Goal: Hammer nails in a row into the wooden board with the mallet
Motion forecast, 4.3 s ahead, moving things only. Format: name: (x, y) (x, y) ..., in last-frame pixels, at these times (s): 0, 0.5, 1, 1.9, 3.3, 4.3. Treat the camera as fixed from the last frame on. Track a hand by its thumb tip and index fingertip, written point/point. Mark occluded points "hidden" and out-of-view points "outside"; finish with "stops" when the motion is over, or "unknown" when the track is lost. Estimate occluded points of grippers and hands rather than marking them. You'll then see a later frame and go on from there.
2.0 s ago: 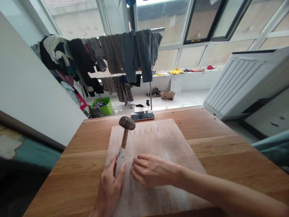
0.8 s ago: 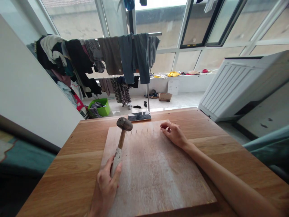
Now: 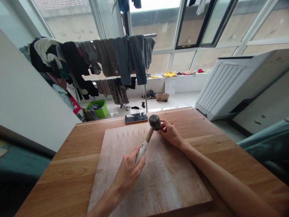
mallet with white-wrapped handle: (148, 139) (148, 143) (149, 160) (164, 157) stops
pale wooden board: (144, 163) (144, 163) (144, 163) (190, 149) (151, 161) (150, 161)
left hand: (145, 156)/(146, 151) (141, 162)/(144, 152) (131, 184)/(131, 170) (161, 182)/(163, 166) (130, 185)/(135, 179) (132, 131)/(133, 130)
right hand: (159, 130)/(157, 123) (160, 131)/(157, 123) (165, 130)/(160, 123) (229, 145)/(225, 139) (177, 142)/(176, 131) (154, 126)/(154, 129)

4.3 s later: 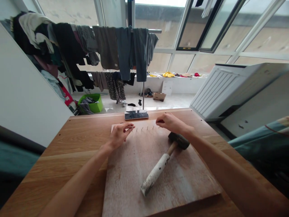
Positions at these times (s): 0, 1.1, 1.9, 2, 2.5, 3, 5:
mallet with white-wrapped handle: (168, 155) (168, 155) (168, 155) (168, 155) (168, 155) (168, 155) (98, 169)
pale wooden board: (154, 159) (154, 159) (153, 160) (152, 160) (91, 169) (99, 167) (146, 162)
left hand: (134, 128)/(135, 126) (145, 129)/(145, 128) (110, 201)/(120, 185) (110, 203)/(118, 184) (21, 199)/(35, 184) (47, 203)/(53, 181) (81, 202)/(88, 199)
right hand: (156, 124)/(155, 127) (149, 128)/(149, 131) (195, 159)/(192, 149) (193, 161)/(190, 151) (139, 183)/(135, 166) (144, 182)/(138, 172) (194, 175)/(188, 167)

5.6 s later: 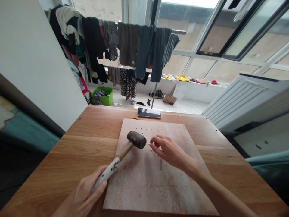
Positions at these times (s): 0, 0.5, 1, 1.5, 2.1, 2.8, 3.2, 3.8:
mallet with white-wrapped handle: (121, 158) (114, 154) (115, 153) (116, 152) (123, 137) (119, 140) stops
steel nail: (147, 137) (147, 137) (147, 137) (147, 137) (147, 137) (147, 137) (144, 130) (143, 128)
left hand: (105, 182)/(108, 167) (104, 172)/(108, 165) (105, 175)/(109, 165) (107, 174)/(109, 164) (118, 156)/(119, 149) (116, 161)/(114, 152) unknown
right hand: (151, 144)/(151, 146) (145, 135)/(147, 137) (137, 126)/(134, 123) (137, 129)/(135, 121) (137, 129)/(136, 117) (142, 133)/(141, 128) (146, 134)/(143, 132) (144, 129)/(143, 128)

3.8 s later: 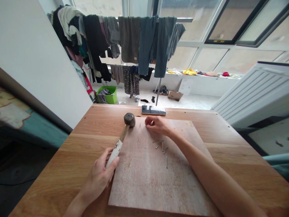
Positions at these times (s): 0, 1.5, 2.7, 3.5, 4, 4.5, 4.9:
mallet with white-wrapped handle: (121, 139) (131, 132) (126, 136) (126, 136) (124, 136) (141, 137) (142, 134)
steel nail: (156, 141) hidden (151, 123) (150, 125) (150, 125) hidden hidden
left hand: (120, 157)/(117, 153) (129, 152)/(127, 144) (124, 154)/(123, 149) (124, 153)/(123, 149) (124, 153)/(122, 150) (137, 155)/(134, 146) (138, 152)/(136, 144)
right hand: (148, 126)/(146, 126) (147, 127)/(145, 119) (153, 123)/(150, 123) stops

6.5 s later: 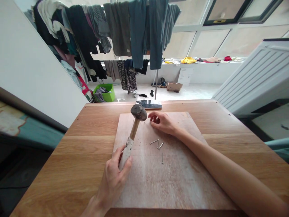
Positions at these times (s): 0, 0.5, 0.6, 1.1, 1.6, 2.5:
mallet with white-wrapped handle: (132, 136) (143, 134) (144, 136) (136, 133) (138, 133) (145, 132)
steel nail: (154, 142) (154, 142) (154, 142) (154, 142) (152, 129) (157, 119)
left hand: (130, 156)/(129, 146) (138, 154)/(137, 146) (139, 155)/(138, 147) (137, 153)/(134, 144) (138, 153)/(134, 144) (143, 153)/(140, 144)
right hand: (152, 123)/(149, 119) (152, 122)/(150, 117) (152, 123)/(150, 116) (156, 128)/(155, 125) (155, 131)/(152, 131) (159, 122)/(156, 116)

